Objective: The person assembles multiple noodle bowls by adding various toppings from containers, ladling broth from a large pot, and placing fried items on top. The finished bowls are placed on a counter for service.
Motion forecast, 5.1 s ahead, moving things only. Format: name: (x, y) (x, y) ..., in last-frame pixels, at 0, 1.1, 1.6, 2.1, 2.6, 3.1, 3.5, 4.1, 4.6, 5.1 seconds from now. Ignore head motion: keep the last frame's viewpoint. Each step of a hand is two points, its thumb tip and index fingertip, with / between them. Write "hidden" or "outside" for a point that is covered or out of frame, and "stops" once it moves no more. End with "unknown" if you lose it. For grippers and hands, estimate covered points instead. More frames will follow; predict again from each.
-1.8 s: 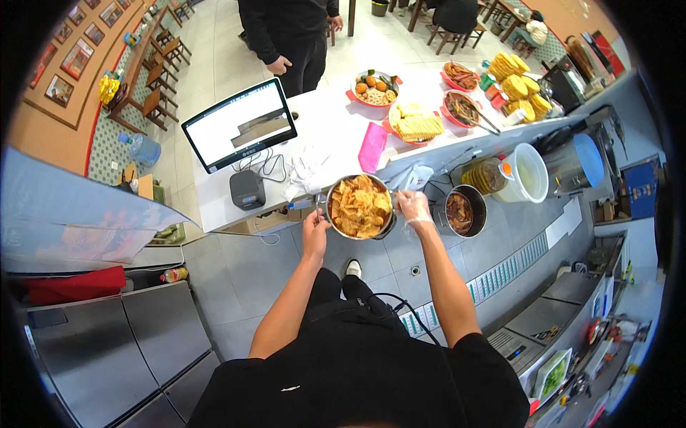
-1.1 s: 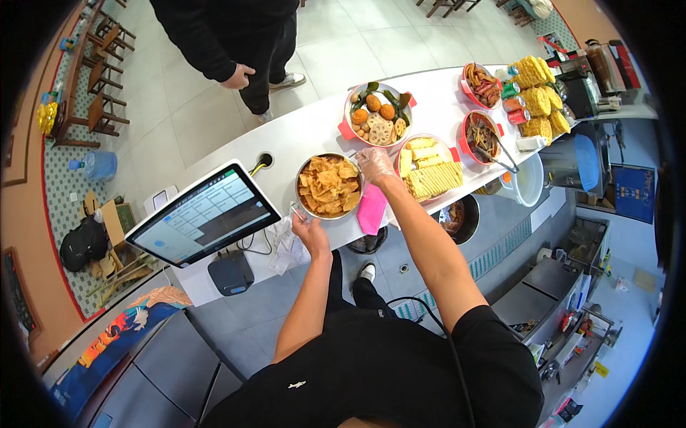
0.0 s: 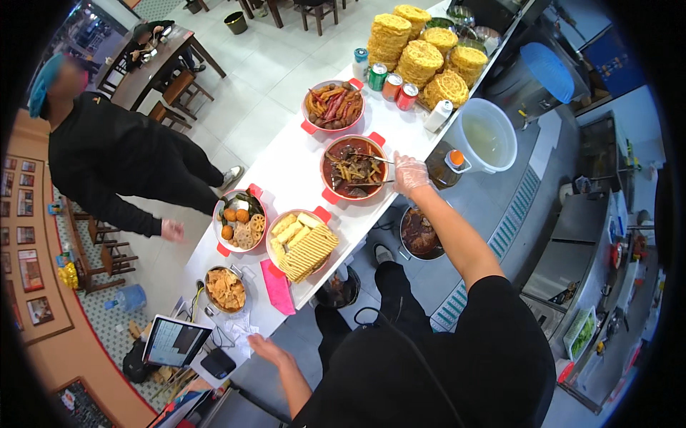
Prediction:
metal tongs: (372, 170) (409, 129) (444, 78) (436, 73) (436, 75) (438, 74) (438, 75) (437, 80) (454, 90) (454, 96)
left hand: (255, 335)/(249, 336) (307, 306)/(300, 306) (307, 308)/(303, 308) (308, 306)/(303, 307) (313, 307)/(306, 308) (320, 306)/(313, 307) (324, 305)/(317, 305) (329, 304)/(320, 304) (333, 300)/(325, 300) (332, 296)/(324, 296)
right hand: (395, 184)/(399, 155) (419, 145)/(415, 140) (443, 79)/(446, 100) (437, 75)/(436, 96) (442, 72)/(433, 89) (449, 73)/(434, 88) (448, 70)/(433, 85) (440, 75)/(435, 89) (457, 89)/(455, 102) (462, 93)/(454, 110)

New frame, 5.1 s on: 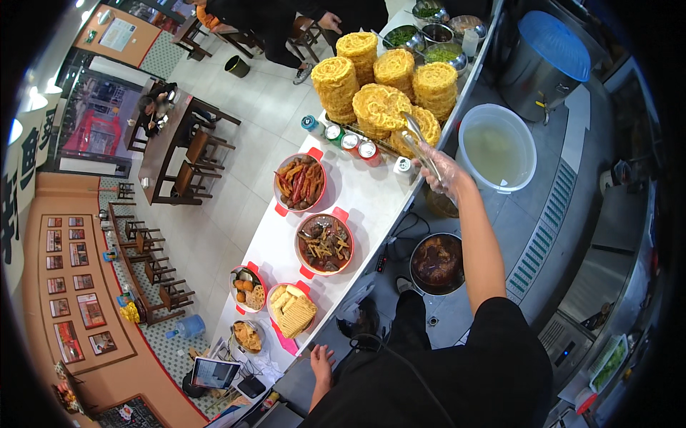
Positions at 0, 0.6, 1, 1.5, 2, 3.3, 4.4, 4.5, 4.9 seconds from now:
metal tongs: (419, 144) (409, 138) (407, 125) (413, 127) (418, 129) (256, 336) (287, 324) (319, 297) (395, 113)
round yellow fried egg cake: (386, 108) (388, 106) (389, 101) (396, 101) (393, 101) (238, 339) stops
left hand: (321, 347)/(320, 345) (322, 347)/(320, 345) (323, 347)/(321, 344) (325, 347)/(323, 345) (331, 346)/(329, 344) (289, 389)/(293, 385) (302, 364)/(307, 360) (305, 368)/(309, 365) (323, 378)/(327, 379)
right hand: (421, 144)/(419, 165) (410, 133)/(407, 159) (408, 129)/(407, 151) (413, 117)/(405, 136) (417, 125)/(413, 139) (262, 343)/(272, 344) (292, 345)/(309, 339) (322, 318)/(337, 310) (403, 135)/(425, 127)

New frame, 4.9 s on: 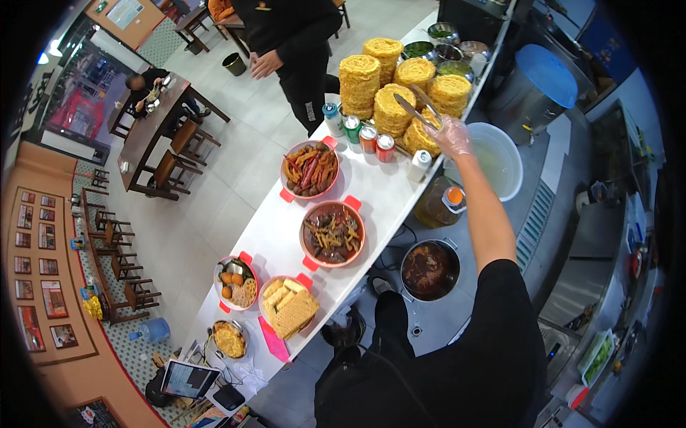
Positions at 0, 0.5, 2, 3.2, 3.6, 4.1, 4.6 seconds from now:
left hand: (314, 385)/(319, 387) (341, 412)/(345, 411) outside outside outside outside outside
right hand: (425, 128)/(443, 125) (418, 126)/(425, 111) outside outside outside outside outside

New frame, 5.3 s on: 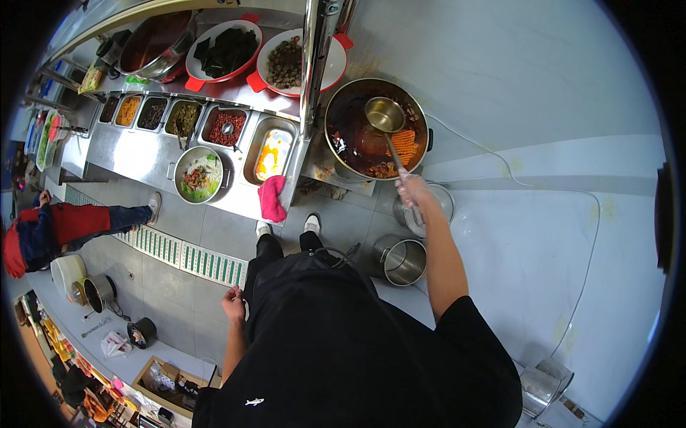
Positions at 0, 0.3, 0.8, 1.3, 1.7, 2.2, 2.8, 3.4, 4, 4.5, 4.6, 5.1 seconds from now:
long-handled metal ladle: (392, 143) (379, 162) (395, 160) (393, 129) (408, 143) (407, 142) (385, 145) (414, 154) (393, 166) (397, 148) (406, 147) (407, 141)
left hand: (237, 288)/(238, 287) (239, 290)/(242, 293) (239, 290)/(239, 288) (236, 286)/(236, 282) (241, 282)/(241, 278) (241, 281)/(241, 277) (244, 285)/(244, 281) (247, 281)/(248, 278) (248, 279)/(249, 276) (247, 273)/(248, 270) (249, 271)/(249, 269) (244, 275)/(245, 275)
right hand: (402, 169)/(401, 187) (399, 189)/(400, 207) (413, 188)/(413, 206) (402, 157)/(398, 171) (422, 182)/(426, 192) (422, 188)/(431, 188) (419, 175)/(429, 174) (441, 197)/(447, 196) (417, 196)/(423, 213) (412, 178)/(418, 193) (417, 176)/(421, 189) (413, 174)/(417, 193)

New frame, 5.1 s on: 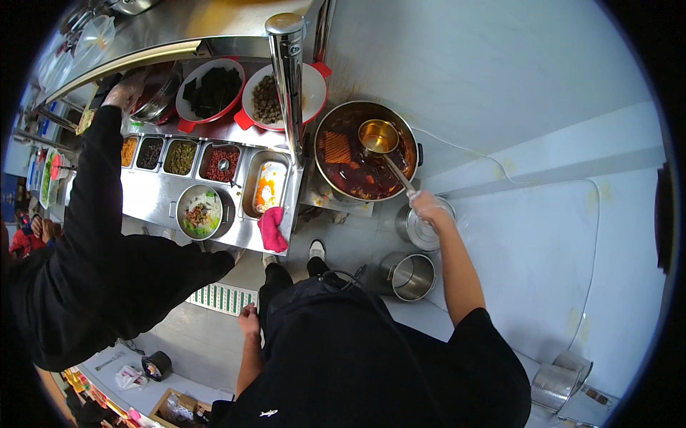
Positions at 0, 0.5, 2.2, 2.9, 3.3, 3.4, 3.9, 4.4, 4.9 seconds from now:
long-handled metal ladle: (391, 162) (395, 166) (379, 186) (395, 164) (383, 173) (384, 173) (385, 173) (390, 178) (403, 174)
left hand: (252, 306)/(253, 305) (250, 304)/(251, 302) (252, 305)/(253, 304) (253, 306)/(254, 302) (252, 304)/(252, 300) (252, 304)/(252, 300) (249, 304)/(250, 300) (245, 303)/(246, 299) (240, 292)/(241, 288)
right hand: (406, 192)/(413, 210) (408, 197)/(413, 213) (398, 215)/(406, 227) (416, 200)/(421, 201) (400, 196)/(403, 197) (401, 196)/(404, 197) (401, 196)/(404, 195) (406, 198)/(413, 198) (423, 205)/(430, 215)

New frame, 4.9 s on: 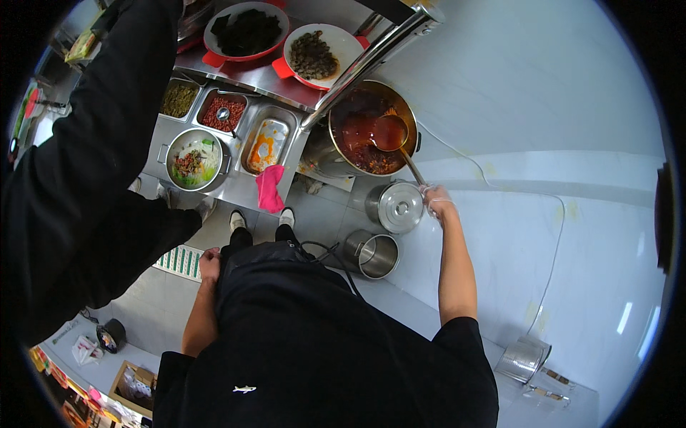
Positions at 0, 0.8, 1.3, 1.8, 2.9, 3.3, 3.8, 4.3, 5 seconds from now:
long-handled metal ladle: (405, 156) (417, 151) (395, 158) (398, 150) (378, 135) (382, 159) (400, 136) (399, 146) (403, 170)
left hand: (216, 253)/(217, 249) (216, 244)/(217, 240) (229, 250)/(229, 247) (232, 258)/(232, 259) (231, 258)/(231, 257) (233, 265)/(231, 262) (234, 262)/(232, 259) (228, 257)/(228, 254) (207, 247)/(209, 244)
right hand: (420, 187)/(423, 197) (429, 195)/(434, 190) (414, 193)/(409, 198) (413, 185)/(406, 187) (391, 168)/(383, 174) (397, 195)/(392, 199) (408, 172)/(410, 175) (404, 183)/(405, 183) (401, 211)/(398, 214)

